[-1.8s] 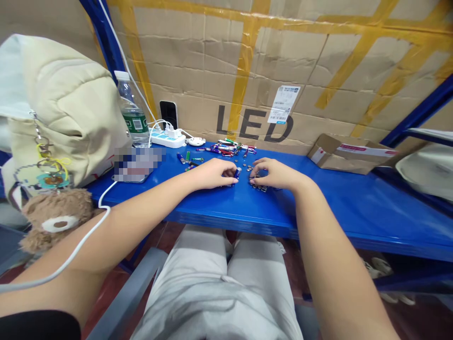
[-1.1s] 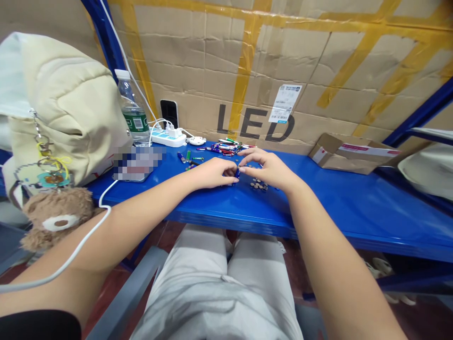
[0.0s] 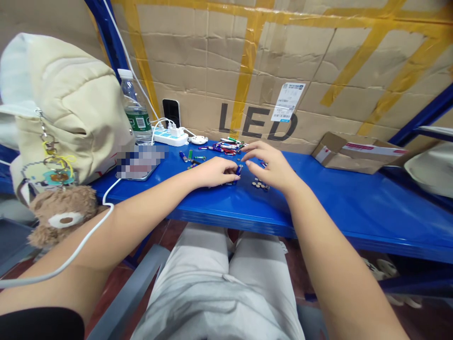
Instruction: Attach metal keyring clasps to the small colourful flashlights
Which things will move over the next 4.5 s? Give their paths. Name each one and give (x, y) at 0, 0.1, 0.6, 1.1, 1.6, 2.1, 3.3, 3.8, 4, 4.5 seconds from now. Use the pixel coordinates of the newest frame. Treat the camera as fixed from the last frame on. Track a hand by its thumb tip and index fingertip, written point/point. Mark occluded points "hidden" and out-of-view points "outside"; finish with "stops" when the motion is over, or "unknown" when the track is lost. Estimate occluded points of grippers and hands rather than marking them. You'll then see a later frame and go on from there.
small blue flashlight: (238, 171) (236, 170) (237, 171) (237, 171) (236, 169) (236, 170) (239, 162) (240, 158) (236, 157) (230, 156)
left hand: (241, 179)/(232, 180) (240, 178)/(231, 180) (239, 178)/(230, 179) (239, 178)/(230, 179) (239, 178)/(231, 179) (238, 177)/(230, 179) (235, 166)/(236, 164) (233, 157)/(238, 155) (235, 161)/(239, 157) (234, 160)/(236, 154)
right hand: (248, 164)/(242, 165) (254, 165)/(252, 165) (250, 176)/(250, 176) (246, 163)/(243, 159) (262, 157)/(260, 158) (258, 170)/(264, 172) (245, 164)/(248, 166) (244, 161)/(248, 168) (245, 155)/(246, 164) (263, 147)/(261, 159)

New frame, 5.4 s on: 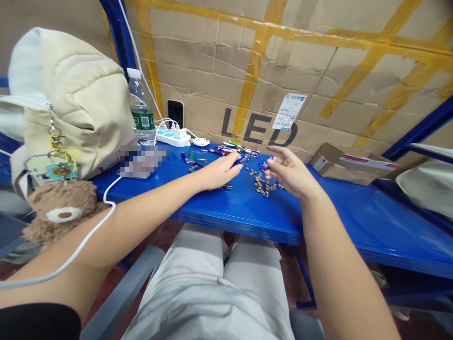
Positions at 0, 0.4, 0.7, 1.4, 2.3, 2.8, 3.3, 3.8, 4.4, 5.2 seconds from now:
metal keyring clasp: (267, 165) (245, 164) (242, 167) (247, 169) hidden hidden hidden hidden hidden hidden
left hand: (243, 165)/(242, 168) (245, 168)/(237, 172) (240, 163)/(235, 169) (241, 174)/(237, 179) (237, 155)/(234, 159) (248, 160)/(254, 164) unknown
right hand: (267, 161)/(267, 152) (242, 168)/(243, 168) (240, 175)/(239, 174) (249, 172)/(250, 172) (257, 160)/(257, 161) (262, 161)/(262, 157) (262, 163)/(265, 157) (263, 162)/(264, 156) (263, 162)/(262, 157) (244, 159)/(240, 151)

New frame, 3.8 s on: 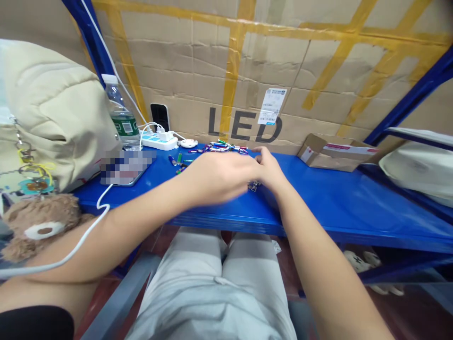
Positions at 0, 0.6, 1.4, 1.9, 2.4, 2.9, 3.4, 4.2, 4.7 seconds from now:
small purple-blue flashlight: hidden hidden (225, 148) (228, 147) (230, 146) (232, 145) (236, 143) hidden hidden
left hand: (237, 183)/(244, 181) (218, 158)/(217, 157) (222, 150)/(225, 149) (229, 145)/(230, 143) (231, 149)/(232, 146) (234, 149)/(234, 149) (236, 150)/(237, 156) (203, 154)/(206, 156) (197, 158)/(196, 156)
right hand: (249, 158)/(250, 152) (248, 158)/(248, 154) (232, 157)/(228, 149) (229, 151)/(231, 138) (233, 150)/(229, 142) (236, 146)/(232, 138) (237, 145)/(231, 138) (249, 148)/(248, 142) (245, 153)/(241, 149)

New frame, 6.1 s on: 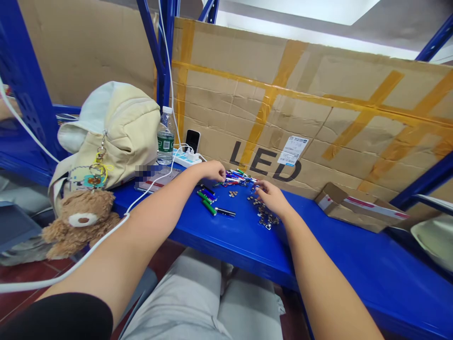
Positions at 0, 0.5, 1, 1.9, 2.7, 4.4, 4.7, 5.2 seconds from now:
small green flashlight: hidden hidden (238, 182) (248, 180) (250, 182) (251, 181) (247, 174) (251, 183)
left hand: (222, 181)/(222, 182) (234, 170)/(233, 171) (242, 179)/(241, 182) (251, 188)/(241, 189) (252, 187)/(246, 194) (253, 182)/(252, 187) (247, 173)/(247, 180) (256, 187)/(247, 189)
right hand: (257, 189)/(253, 185) (255, 189)/(251, 185) (249, 185)/(246, 182) (252, 182)/(251, 189) (253, 180)/(254, 188) (253, 181)/(254, 186) (244, 184)/(248, 187) (258, 181)/(254, 185)

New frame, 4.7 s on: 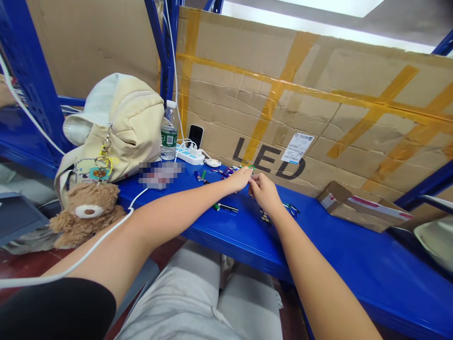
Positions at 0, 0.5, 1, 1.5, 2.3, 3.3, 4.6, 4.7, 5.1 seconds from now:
small green flashlight: (251, 170) (255, 180) (255, 180) (258, 180) (281, 202) (286, 206) hidden hidden hidden
small black flashlight: (229, 208) (229, 208) (229, 208) (229, 208) (229, 208) (231, 204) (244, 192) (243, 190) (239, 189)
left hand: (250, 170)/(250, 176) (259, 183)/(250, 186) (258, 186)/(249, 188) (259, 186)/(249, 190) (249, 192)/(245, 193) (228, 205)/(229, 204) (238, 194)/(240, 194) (237, 194)/(238, 194) (236, 191)/(237, 190)
right hand: (247, 180)/(251, 183) (262, 178)/(258, 181) (256, 175)/(260, 185) (261, 173)/(264, 182) (276, 195)/(278, 200) (278, 181)/(278, 190) unknown

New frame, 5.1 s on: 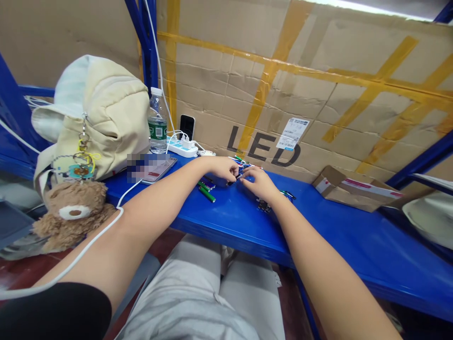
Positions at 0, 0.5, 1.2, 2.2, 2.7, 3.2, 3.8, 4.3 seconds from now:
small black flashlight: (234, 179) (235, 176) (235, 177) (240, 169) stops
metal keyring clasp: hidden hidden hidden hidden (241, 184) (251, 171) (249, 171) (248, 168)
left hand: (231, 181)/(232, 181) (232, 182)/(233, 180) (232, 181)/(233, 180) (242, 172)/(246, 169) (243, 173)/(247, 170) (238, 176)/(242, 173) stops
right hand: (241, 180)/(240, 180) (241, 174)/(240, 174) (242, 175)/(241, 173) (238, 186)/(232, 180) (241, 186)/(237, 186) (252, 176)/(251, 172) (248, 172)/(249, 168) (249, 173)/(248, 170)

